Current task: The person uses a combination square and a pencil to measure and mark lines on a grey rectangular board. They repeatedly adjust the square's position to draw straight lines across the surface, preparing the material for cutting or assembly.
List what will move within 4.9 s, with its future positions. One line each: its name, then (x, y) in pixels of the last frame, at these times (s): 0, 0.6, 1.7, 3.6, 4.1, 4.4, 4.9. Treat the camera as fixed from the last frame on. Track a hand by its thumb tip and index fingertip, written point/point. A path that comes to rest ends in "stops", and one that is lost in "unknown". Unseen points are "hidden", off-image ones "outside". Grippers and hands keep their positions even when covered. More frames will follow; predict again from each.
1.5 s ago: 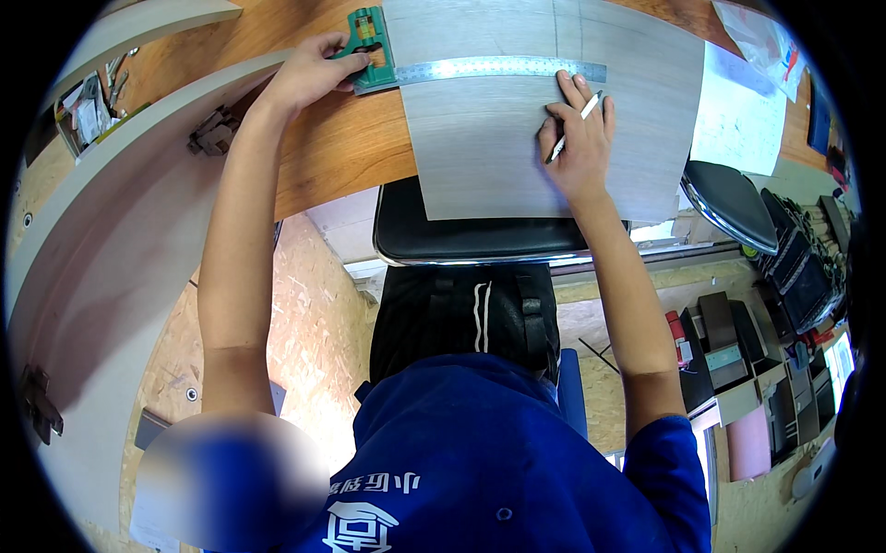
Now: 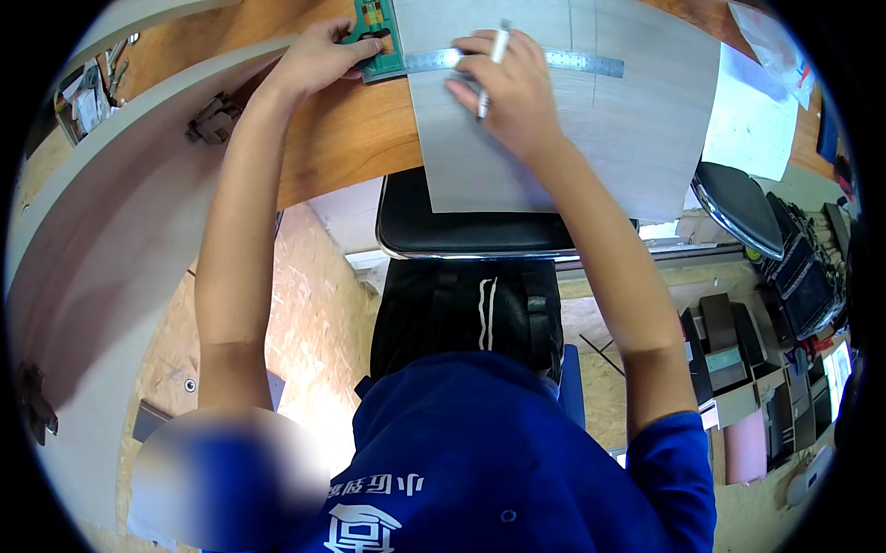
white mechanical pencil: (493, 72) (455, 59) (454, 60) hidden (455, 61) stops
right hand: (462, 83)/(469, 71) (423, 73)/(429, 61) (428, 74)/(437, 64) unknown

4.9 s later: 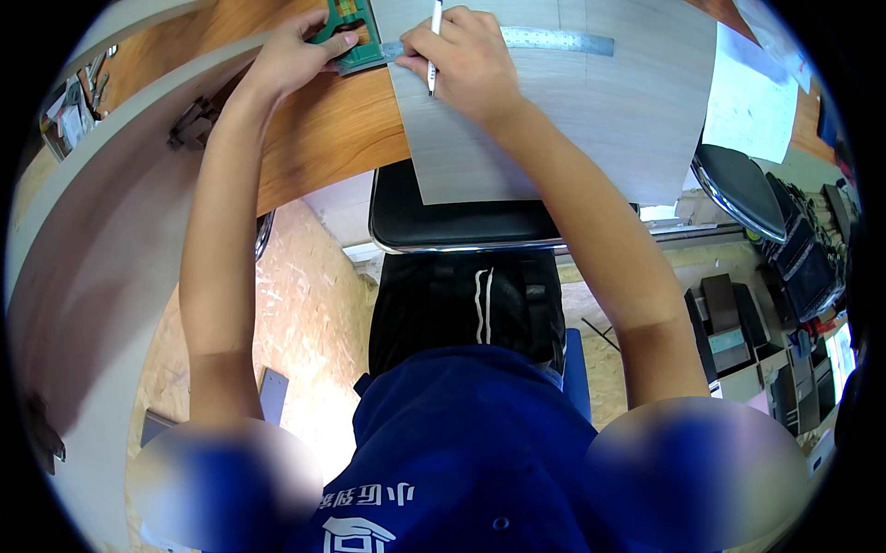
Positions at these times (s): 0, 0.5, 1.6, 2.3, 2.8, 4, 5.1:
green combination square with steel ruler: (370, 53) (374, 51) (381, 48) (383, 46) (386, 45) stops
white mechanical pencil: (435, 46) (433, 48) hidden (412, 3) (428, 3) (541, 83) (576, 81)
left hand: (353, 35)/(348, 24) (351, 33)/(320, 14) (386, 59)/(381, 15) (398, 57)/(391, 12) (398, 57)/(395, 12) (476, 126)/(487, 78) (519, 116)/(532, 83)
right hand: (410, 60)/(418, 52) (405, 61)/(415, 55) outside (408, 23)/(411, 18) (422, 15)/(426, 11) (533, 93)/(518, 68) (554, 86)/(548, 70)

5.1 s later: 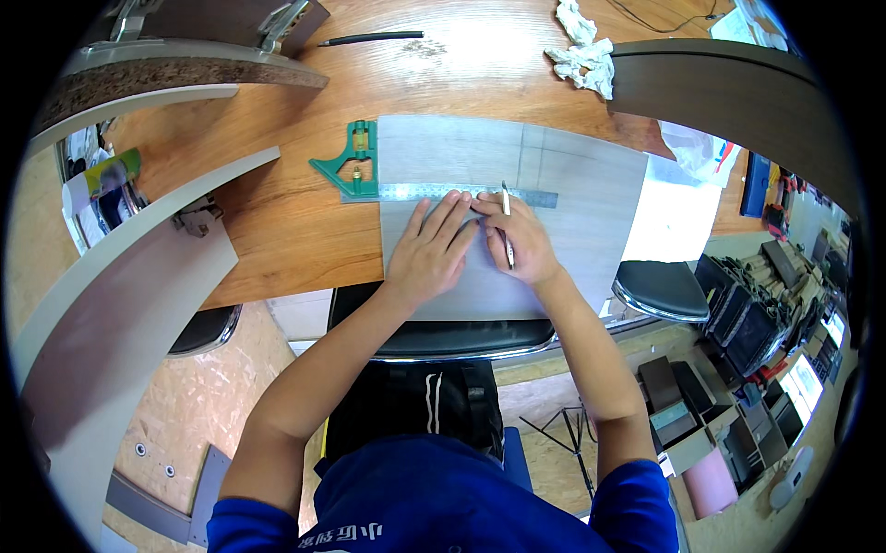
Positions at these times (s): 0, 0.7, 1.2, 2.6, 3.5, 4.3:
white mechanical pencil: (507, 225) (417, 148) (406, 154) (575, 173) (539, 166) (577, 174)
right hand: (489, 229)/(485, 218) (396, 166)/(394, 165) (396, 177)/(400, 173) (557, 185)/(558, 183) (519, 181)/(522, 179) (556, 184)/(558, 182)

